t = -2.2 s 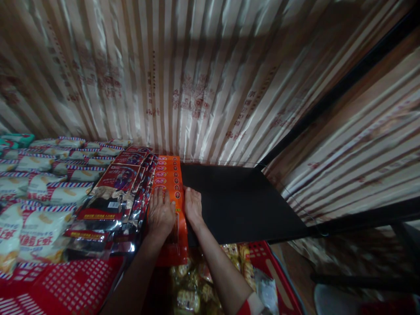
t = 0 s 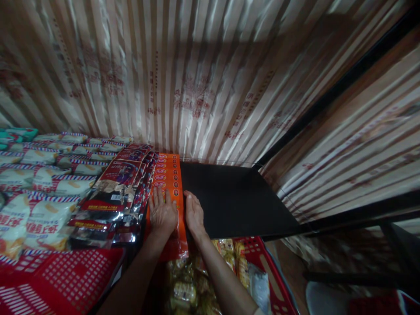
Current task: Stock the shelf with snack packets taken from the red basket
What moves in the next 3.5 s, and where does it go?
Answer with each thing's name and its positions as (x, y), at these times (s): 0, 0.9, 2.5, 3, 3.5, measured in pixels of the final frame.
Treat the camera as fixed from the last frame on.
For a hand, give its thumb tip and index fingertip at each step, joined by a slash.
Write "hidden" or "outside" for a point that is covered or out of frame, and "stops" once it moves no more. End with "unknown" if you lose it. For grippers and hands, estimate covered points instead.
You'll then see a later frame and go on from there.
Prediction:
right hand: (191, 195)/(183, 193) (189, 185)/(183, 180) (184, 169)/(184, 164) (185, 164)/(183, 163) (194, 160)/(190, 158)

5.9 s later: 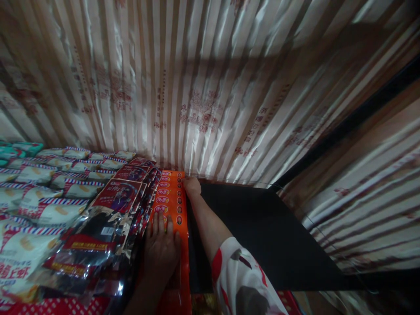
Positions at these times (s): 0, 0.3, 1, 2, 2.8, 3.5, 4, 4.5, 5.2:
stack of orange snack packets: (168, 226) (168, 227) (167, 226) (167, 227) (165, 229) (162, 233) (161, 234) (163, 233) (164, 230)
left hand: (175, 231)/(170, 217) (174, 232)/(169, 217) (172, 231)/(169, 216) (170, 231)/(166, 216) (169, 232)/(169, 217) (168, 276)/(172, 252) (164, 290)/(165, 261) (171, 259)/(168, 235) (169, 241)/(167, 221)
right hand: (183, 180)/(183, 181) (196, 180)/(190, 178) (199, 188)/(191, 183) unknown

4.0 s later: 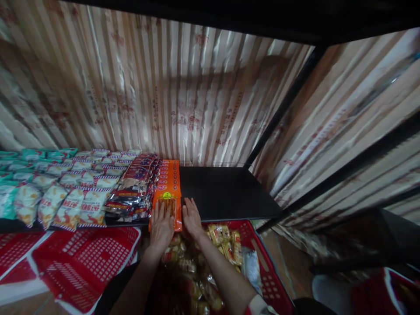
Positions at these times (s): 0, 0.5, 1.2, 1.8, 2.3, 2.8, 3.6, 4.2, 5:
left hand: (171, 217)/(170, 206) (173, 203)/(171, 194) (172, 198)/(170, 189) (171, 196)/(169, 188) (171, 197)/(169, 189) (173, 194)/(169, 186) stops
right hand: (185, 207)/(185, 200) (185, 198)/(186, 194) (184, 199)/(184, 194) (187, 191)/(186, 188) unknown

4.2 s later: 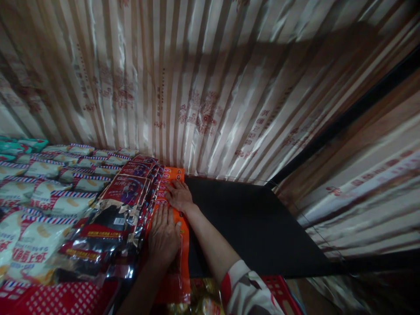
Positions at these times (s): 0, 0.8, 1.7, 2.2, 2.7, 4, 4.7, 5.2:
left hand: (175, 222)/(171, 208) (175, 221)/(171, 207) (176, 221)/(171, 208) (175, 221)/(172, 208) (175, 220)/(172, 207) (176, 221)/(171, 207) (176, 220)/(171, 205) (182, 194)/(178, 186)
right hand: (165, 192)/(165, 185) (188, 192)/(186, 190) (183, 189)/(185, 191) unknown

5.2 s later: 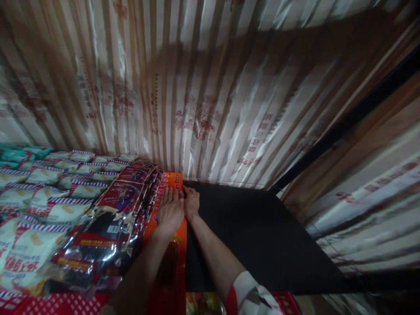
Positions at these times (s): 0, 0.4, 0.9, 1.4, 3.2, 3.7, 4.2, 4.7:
left hand: (180, 200)/(176, 191) (175, 196)/(169, 191) (175, 198)/(170, 191) (175, 197)/(169, 191) (175, 209)/(173, 198) (172, 208)/(175, 199) unknown
right hand: (183, 192)/(183, 188) (182, 192)/(183, 187) (182, 193)/(182, 188) (184, 202)/(179, 194) (189, 204)/(183, 196) (191, 208)/(182, 200) (188, 213)/(180, 205) (191, 214)/(183, 204)

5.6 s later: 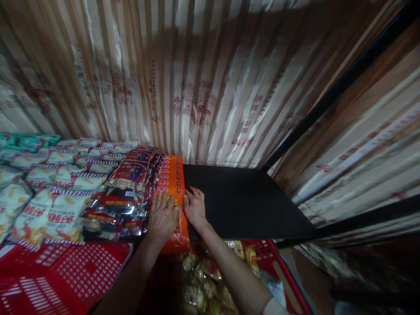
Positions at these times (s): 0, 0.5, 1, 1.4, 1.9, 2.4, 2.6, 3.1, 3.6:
left hand: (176, 207)/(172, 197) (176, 207)/(172, 197) (176, 208)/(172, 197) (176, 209)/(172, 197) (176, 209)/(172, 198) (176, 209)/(170, 196) (177, 211)/(174, 201) (216, 285)/(219, 285) (209, 305)/(213, 281)
right hand: (187, 196)/(184, 192) (186, 196)/(186, 188) (186, 197)/(185, 189) (186, 198)/(184, 189) (186, 199)/(182, 190) (189, 199)/(185, 192) (195, 205)/(191, 196) (229, 253)/(221, 246) (221, 284)/(213, 268)

